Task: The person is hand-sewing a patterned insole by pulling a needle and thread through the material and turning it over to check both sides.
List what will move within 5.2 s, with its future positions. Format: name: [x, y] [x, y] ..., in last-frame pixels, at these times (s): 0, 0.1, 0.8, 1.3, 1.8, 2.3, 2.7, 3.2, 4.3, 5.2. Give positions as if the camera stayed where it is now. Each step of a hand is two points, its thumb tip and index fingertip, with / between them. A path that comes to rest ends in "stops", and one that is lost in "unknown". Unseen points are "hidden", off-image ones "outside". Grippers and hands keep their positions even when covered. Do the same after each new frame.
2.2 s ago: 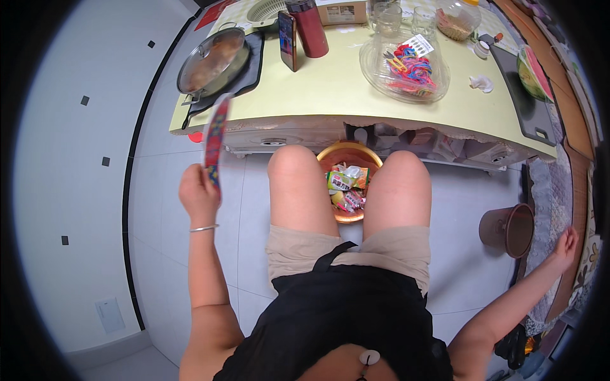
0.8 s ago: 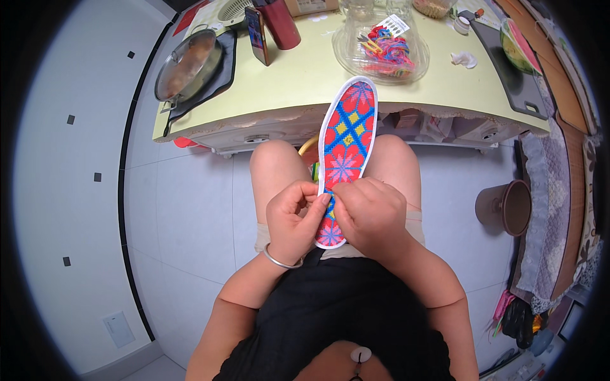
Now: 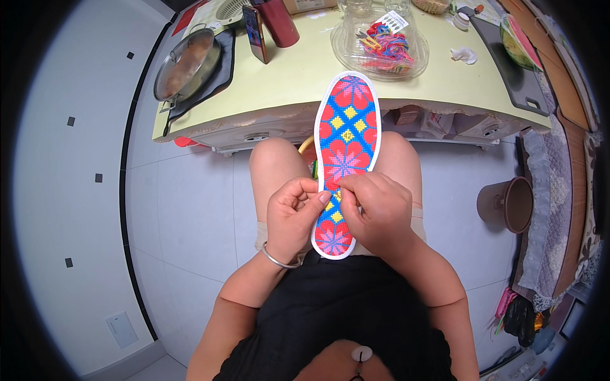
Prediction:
patterned embroidered insole: [345, 164] [345, 164] [346, 164] [350, 164] [350, 163] [342, 159] [350, 158] [370, 192] [215, 146] [272, 162]
sewing needle: [338, 188] [337, 189] [338, 187] [337, 188] [338, 189] hidden hidden hidden hidden [313, 184]
red thread: [417, 204] [418, 203] [418, 207] [418, 197] [417, 197] [389, 206] [369, 212] [347, 218] [360, 154] [413, 216]
right hand: [348, 191]/[350, 188] [347, 192]/[349, 189] [350, 190]/[349, 186] [350, 191]/[350, 190] [348, 194]/[354, 197] [334, 196]/[339, 196] [339, 194]/[344, 190] [361, 185]/[356, 179] [474, 144]/[477, 148] [333, 189]/[330, 182]

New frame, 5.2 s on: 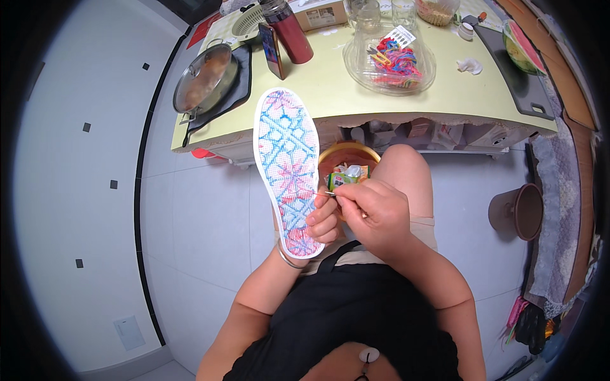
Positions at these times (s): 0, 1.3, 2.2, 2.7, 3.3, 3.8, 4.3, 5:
patterned embroidered insole: [291, 173] [305, 172] [360, 169] [342, 165] [260, 155] [344, 175] stops
red thread: [421, 222] [420, 211] [384, 221] [376, 190] [343, 194] [420, 197] [418, 200] [417, 207]
left hand: [306, 194]/[315, 210] [318, 189]/[327, 203] [339, 197]/[338, 196] [326, 188]/[323, 191] [251, 176]/[250, 181] [324, 202]/[321, 204] [327, 204]/[322, 204] [332, 207]/[328, 211]
right hand: [347, 198]/[344, 192] [346, 197]/[342, 196] [388, 178]/[391, 168] [436, 188]/[438, 176] [556, 192]/[554, 192] [353, 197]/[352, 192] [349, 202]/[348, 196] [347, 209]/[347, 206]

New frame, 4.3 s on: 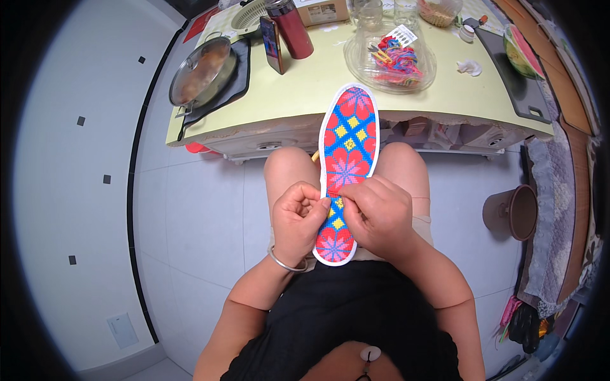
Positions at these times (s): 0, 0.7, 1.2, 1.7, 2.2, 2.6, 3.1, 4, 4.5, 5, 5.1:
patterned embroidered insole: [346, 173] [345, 173] [351, 171] [374, 183] [307, 151] [183, 176] [295, 165] [348, 168] [365, 174] [322, 158] [243, 143]
sewing needle: [338, 194] hidden hidden hidden hidden hidden [334, 190] hidden hidden [466, 173] [448, 179]
red thread: [419, 198] [419, 205] [417, 203] [420, 209] [386, 171] [303, 194] [427, 188] [425, 189] [411, 185] [394, 180] [395, 162]
left hand: [327, 200]/[322, 200] [332, 204]/[328, 207] [333, 202]/[329, 201] [337, 200]/[341, 194] [282, 186]/[289, 179] [191, 183]/[198, 178] [315, 194]/[318, 207] [327, 191]/[338, 197] [341, 200]/[341, 202] [302, 183]/[299, 188] [235, 168]/[234, 175]
right hand: [350, 198]/[350, 193] [348, 206]/[349, 202] [342, 201]/[350, 202] [361, 179]/[348, 173] [445, 156]/[446, 150] [540, 203]/[540, 202] [352, 194]/[353, 190] [357, 193]/[354, 186] [381, 175]/[382, 166] [468, 182]/[469, 162] [551, 182]/[554, 168]

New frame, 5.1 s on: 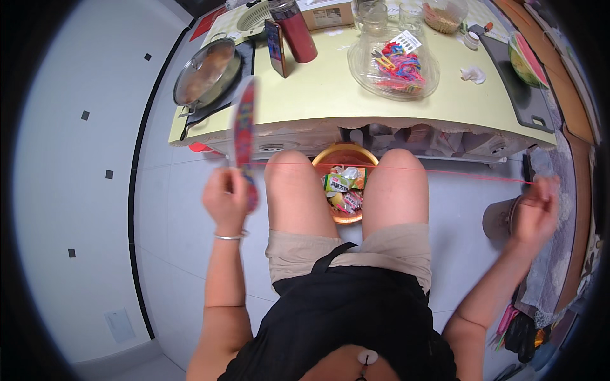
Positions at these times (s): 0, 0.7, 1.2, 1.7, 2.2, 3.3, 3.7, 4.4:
patterned embroidered insole: [244, 145] [339, 174] [347, 182] [348, 181] [351, 177] [227, 146] [197, 173] [298, 178]
sewing needle: [446, 189] [353, 215] [344, 202] [340, 203] [341, 205] hidden hidden [325, 202]
red thread: [396, 169] [423, 200] [419, 199] [417, 199] [416, 200] [382, 172] [308, 202] [418, 211]
left hand: [236, 170]/[234, 176] [318, 200]/[314, 204] [326, 207]/[322, 211] [329, 208]/[323, 210] [332, 209]/[326, 212] [232, 184]/[240, 177] [203, 182]/[213, 181] [290, 186]/[319, 219]
right hand: [551, 194]/[554, 179] [370, 211]/[371, 203] [354, 211]/[356, 207] [352, 210]/[354, 205] [351, 213]/[354, 209] [487, 175]/[488, 173] [534, 196]/[535, 192] [343, 207]/[339, 204]

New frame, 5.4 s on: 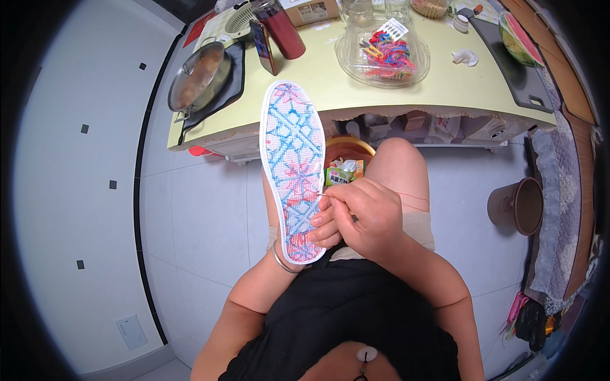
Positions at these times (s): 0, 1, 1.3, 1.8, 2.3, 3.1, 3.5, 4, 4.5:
patterned embroidered insole: [295, 172] [348, 170] [283, 156] [259, 159] [282, 163] [330, 172] [331, 171] [333, 170] [340, 162]
sewing needle: [321, 194] [329, 192] [496, 156] [418, 171] [333, 187] [327, 195] [328, 194] [328, 197] [323, 196]
red thread: [415, 198] [415, 202] [399, 169] [387, 186] [413, 192] stops
left hand: [310, 194]/[323, 211] [326, 199]/[325, 197] [267, 183]/[263, 186] [248, 181]/[246, 186] unknown
right hand: [340, 199]/[335, 196] [350, 191]/[350, 187] [500, 158]/[498, 158] [526, 163]/[525, 154] [343, 196]/[342, 189] [337, 201]/[337, 195] [338, 201]/[338, 194] [338, 204]/[339, 199] [338, 199]/[342, 191]

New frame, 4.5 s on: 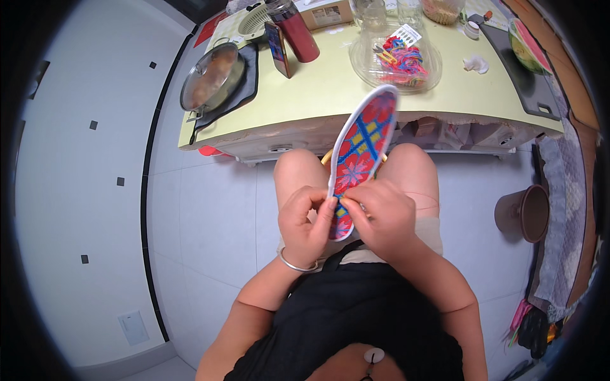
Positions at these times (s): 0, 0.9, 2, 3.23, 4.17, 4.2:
patterned embroidered insole: [356, 166] [197, 166] [311, 172] [363, 174] [322, 166] [329, 168]
red thread: [424, 196] [368, 169] [426, 207] [427, 213] [401, 194] [390, 202]
left hand: [331, 199]/[328, 199] [210, 186]/[221, 174] [292, 172]/[328, 212] [345, 203]/[343, 201] [305, 192]/[301, 194] [312, 195]/[307, 196]
right hand: [354, 203]/[359, 195] [496, 165]/[495, 161] [350, 198]/[347, 195] [362, 197]/[358, 194] [443, 179]/[443, 170] [418, 188]/[418, 181]

